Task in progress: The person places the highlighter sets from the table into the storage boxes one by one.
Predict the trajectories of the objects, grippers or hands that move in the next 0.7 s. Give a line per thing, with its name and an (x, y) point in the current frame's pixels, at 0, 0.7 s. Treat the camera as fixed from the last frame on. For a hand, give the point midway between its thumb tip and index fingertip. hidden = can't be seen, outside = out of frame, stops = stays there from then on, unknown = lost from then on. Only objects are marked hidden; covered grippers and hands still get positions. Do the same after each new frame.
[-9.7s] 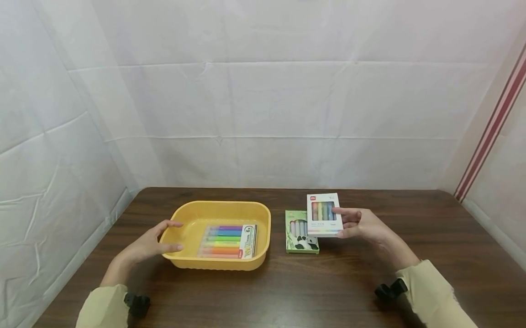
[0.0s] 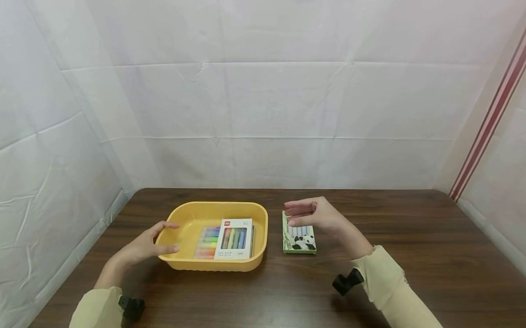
right hand: (281, 212) (293, 211)

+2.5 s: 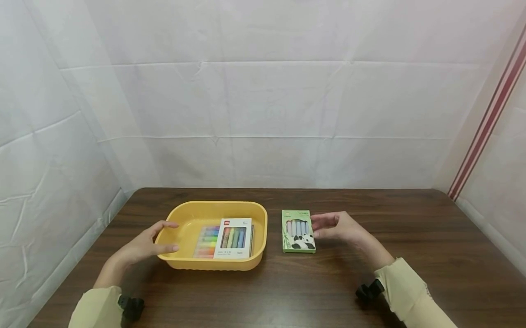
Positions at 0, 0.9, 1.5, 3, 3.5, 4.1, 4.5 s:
right hand: (305, 223) (304, 230) (302, 233) (300, 238) stops

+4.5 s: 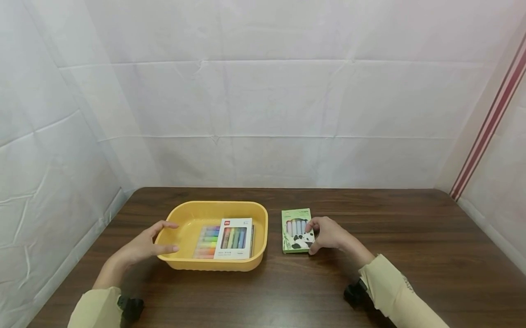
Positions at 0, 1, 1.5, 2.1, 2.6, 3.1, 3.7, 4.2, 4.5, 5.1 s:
green panda highlighter box: (298, 231) (301, 231) (301, 228) (300, 225) (298, 222) (297, 219) (294, 216) (288, 215) (285, 213) (271, 213)
right hand: (302, 239) (303, 235) (304, 233) (304, 231) (302, 228) (301, 226) (298, 223) (293, 221) (289, 220) (277, 220)

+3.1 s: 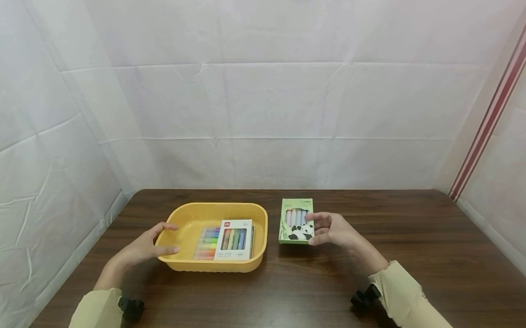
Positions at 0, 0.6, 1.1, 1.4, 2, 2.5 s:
green panda highlighter box: (297, 220) (293, 217) (288, 216) (284, 214) (271, 214) (264, 215)
right hand: (300, 227) (297, 224) (292, 222) (289, 221) (277, 221) (270, 221)

